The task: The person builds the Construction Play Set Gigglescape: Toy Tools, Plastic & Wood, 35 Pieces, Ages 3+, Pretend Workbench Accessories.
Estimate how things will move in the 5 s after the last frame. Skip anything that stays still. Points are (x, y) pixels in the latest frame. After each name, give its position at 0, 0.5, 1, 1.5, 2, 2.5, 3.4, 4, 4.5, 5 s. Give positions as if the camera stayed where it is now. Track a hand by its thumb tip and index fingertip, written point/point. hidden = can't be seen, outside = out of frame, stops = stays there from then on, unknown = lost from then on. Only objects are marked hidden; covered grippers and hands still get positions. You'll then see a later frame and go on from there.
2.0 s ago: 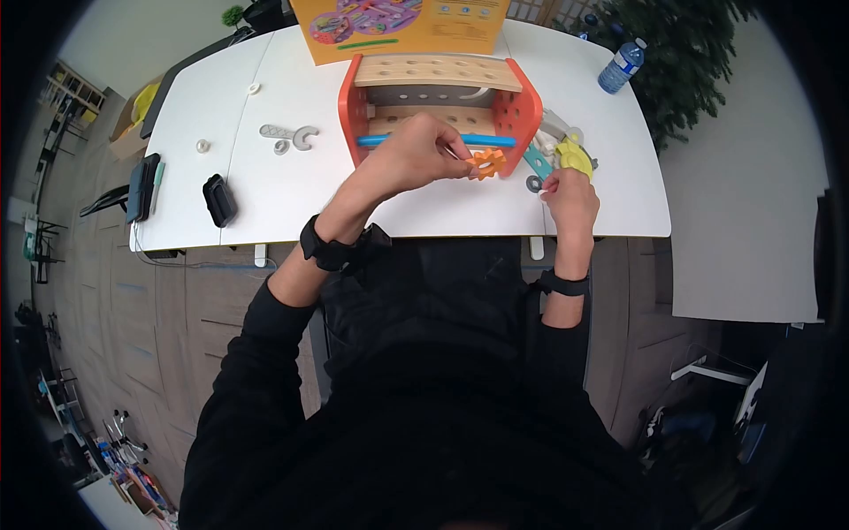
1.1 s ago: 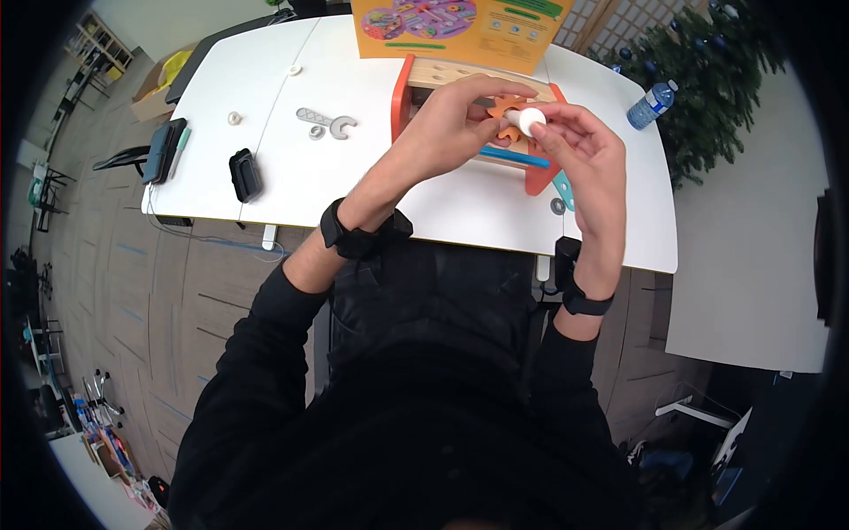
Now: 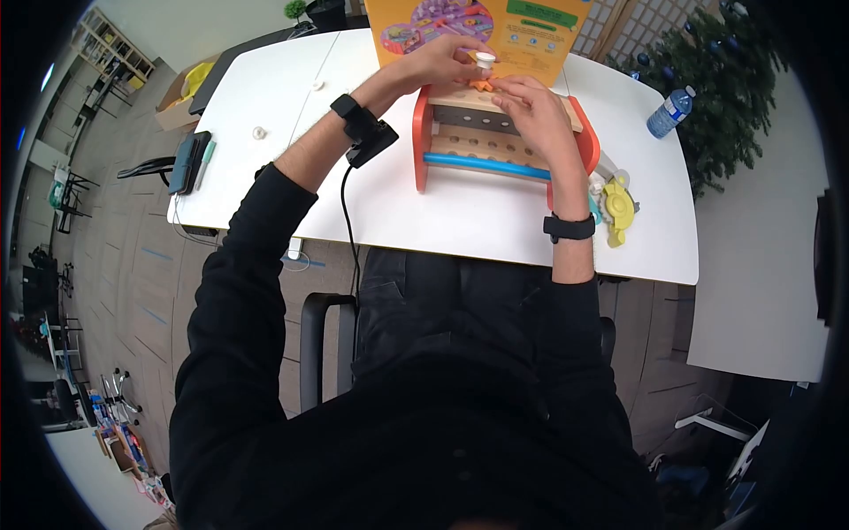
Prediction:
dark gray toy bolt: (635, 207) (635, 207) (635, 207) (635, 207) hidden hidden (637, 213) (646, 158) (581, 96) (555, 97)
left hand: (490, 73)/(492, 54) (487, 71)/(489, 54) (491, 67)/(499, 56) (482, 70)/(487, 57) (438, 80)/(426, 69) (437, 87)/(431, 79) (433, 82)/(432, 73) (427, 73)/(412, 46) (559, 244)/(574, 236) (557, 239)/(563, 234)
right hand: (496, 93)/(495, 81) (496, 94)/(491, 85) (498, 93)/(492, 85) (498, 94)/(494, 82) (588, 100)/(591, 95) (585, 107)/(570, 114) (634, 201)/(641, 198) (647, 162)/(646, 149) (588, 92)/(581, 69) (561, 89)/(555, 69)

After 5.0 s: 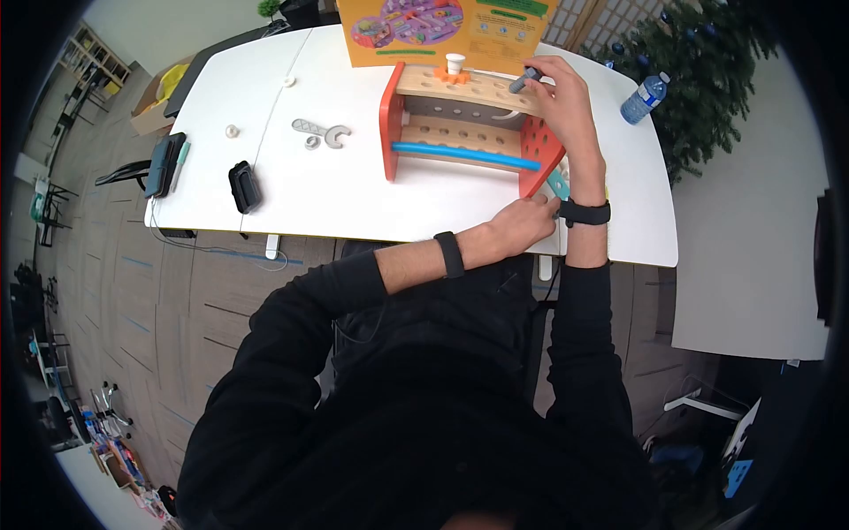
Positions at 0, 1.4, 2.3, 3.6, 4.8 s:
dark gray toy bolt: (523, 81) (497, 88) (500, 80) stops
left hand: (531, 224)/(537, 219) (470, 133)/(473, 127) (497, 105)/(497, 88) (479, 113)/(483, 93) (468, 98)/(469, 79)
right hand: (531, 75)/(524, 56) (505, 79)/(499, 70) (494, 74)/(506, 74) stops

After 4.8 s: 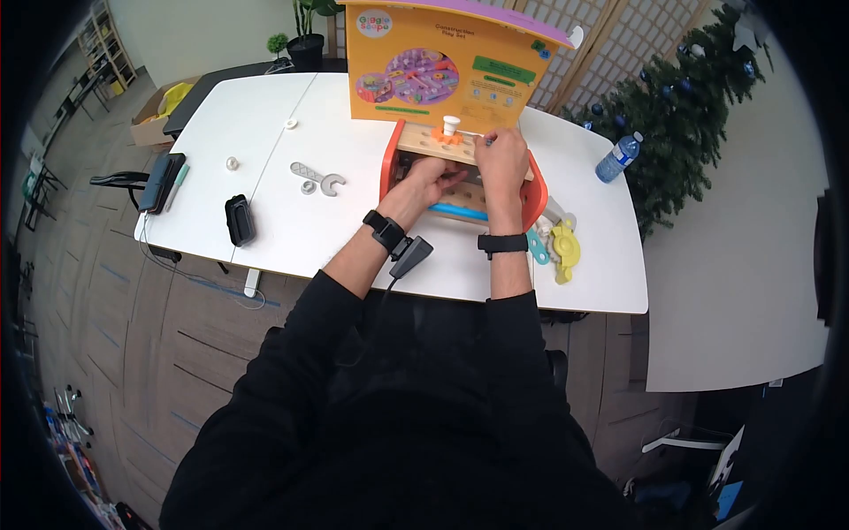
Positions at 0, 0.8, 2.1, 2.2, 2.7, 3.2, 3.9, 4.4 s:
dark gray toy bolt: (487, 142) (488, 142) (476, 215) stops
left hand: (456, 159)/(458, 141) (466, 172)/(470, 148) (413, 137)/(400, 147) (415, 142)/(403, 145) (410, 183)/(414, 114) (400, 199)/(409, 159) (388, 134)/(386, 120) (331, 151)/(335, 150)
right hand: (479, 135)/(489, 138) (480, 134)/(490, 137) (527, 161)/(520, 156) (534, 163)/(526, 151) (525, 203)/(548, 168) (511, 223)/(522, 198) (571, 242)/(570, 227) (549, 231)/(553, 215)

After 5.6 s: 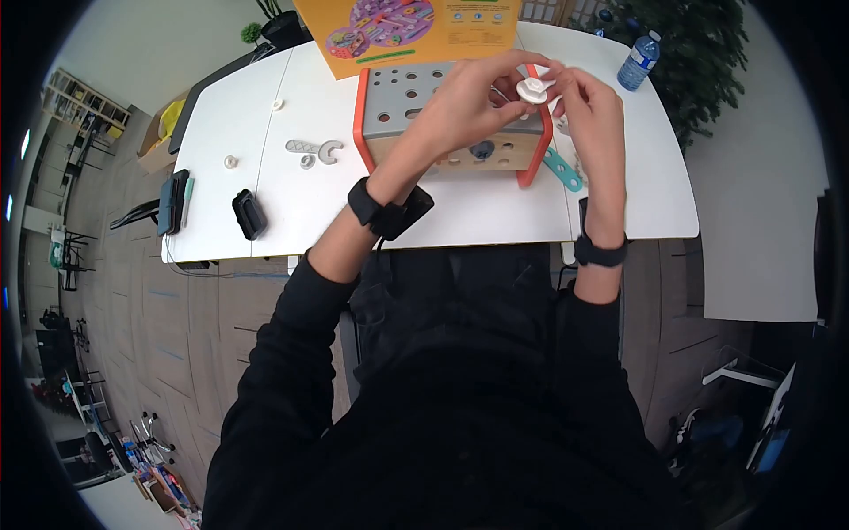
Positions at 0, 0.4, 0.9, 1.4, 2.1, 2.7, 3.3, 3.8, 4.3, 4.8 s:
left hand: (526, 102)/(543, 72) (522, 102)/(543, 87) (516, 101)/(543, 91) (533, 101)/(554, 86) (524, 83)/(545, 79) (513, 85)/(534, 86) (502, 90)/(526, 92) (535, 107)/(537, 88) (418, 81)/(432, 74) (411, 78)/(431, 68)
right hand: (544, 66)/(543, 77) (534, 71)/(529, 58) (534, 69)/(529, 57) (531, 68)/(529, 59) (528, 75)/(524, 61) (532, 70)/(525, 59) (532, 73)/(527, 58) (531, 71)/(523, 58) (586, 162)/(618, 145) (581, 163)/(593, 164)

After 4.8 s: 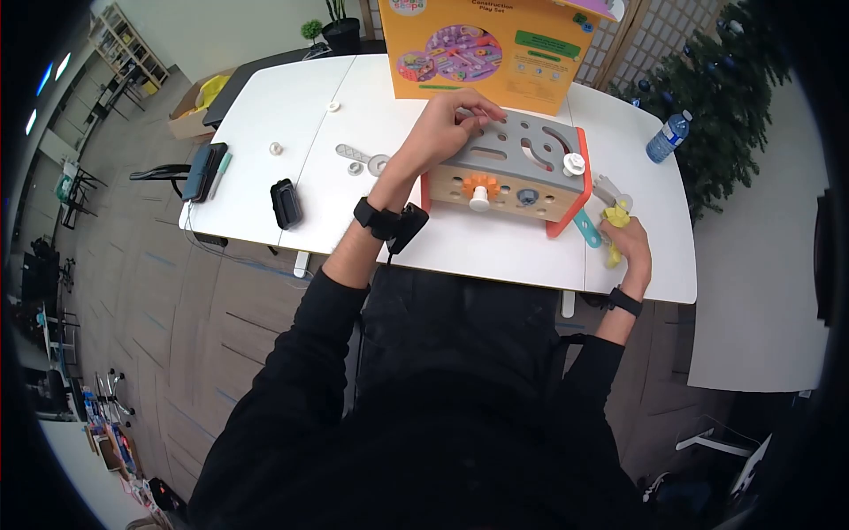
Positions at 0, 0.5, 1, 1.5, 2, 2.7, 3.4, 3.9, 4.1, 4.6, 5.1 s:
yellow and gray toy drill press: (616, 219) (583, 176) (458, 84) (457, 83) (458, 75) (451, 87) stops
teal three-hole strip: (588, 228) (588, 228) (588, 228) (588, 228) (588, 228) (588, 228) (630, 196) (486, 142) (473, 140) stops
left hand: (483, 117)/(502, 113) (545, 137)/(572, 103) (456, 91)/(461, 73) (454, 95)/(460, 82) (448, 97)/(459, 83) (446, 106)/(460, 89) (414, 94)/(418, 84) (405, 111)/(415, 110) (402, 111)/(410, 108) (371, 137)/(375, 125) (356, 183)/(371, 161)
right hand: (603, 222)/(613, 225) (556, 201)/(610, 140) (570, 165)/(606, 144) (559, 169)/(587, 150) (559, 167)/(584, 147) (612, 182)/(610, 181) (623, 208)/(641, 207) (491, 158)/(506, 139) (479, 154)/(493, 136) (535, 179)/(548, 159) (548, 206)/(549, 196)

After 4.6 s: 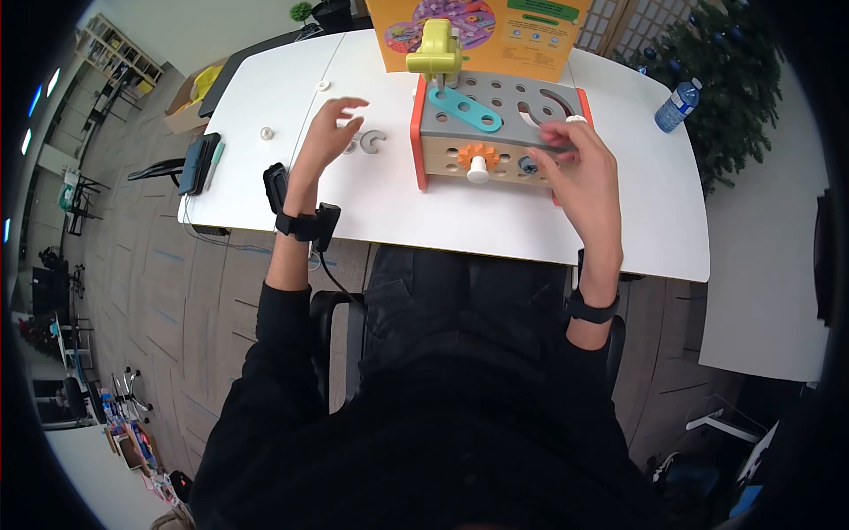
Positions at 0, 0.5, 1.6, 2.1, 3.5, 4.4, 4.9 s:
gray toy wrench: (363, 138) (363, 141) (401, 217) (438, 233) hidden (511, 192) (511, 192)
left hand: (359, 113)/(363, 100) (350, 161)/(363, 137) (378, 219)/(392, 199) (385, 226)/(396, 211) (459, 237)/(471, 190) (366, 180)/(356, 158) (360, 156)/(357, 157)
right hand: (534, 148)/(547, 126) (549, 177)/(551, 167) (422, 241)/(431, 212) (457, 256)/(463, 234) (497, 237)/(506, 196) (559, 234)/(573, 234) (559, 236)/(572, 233)

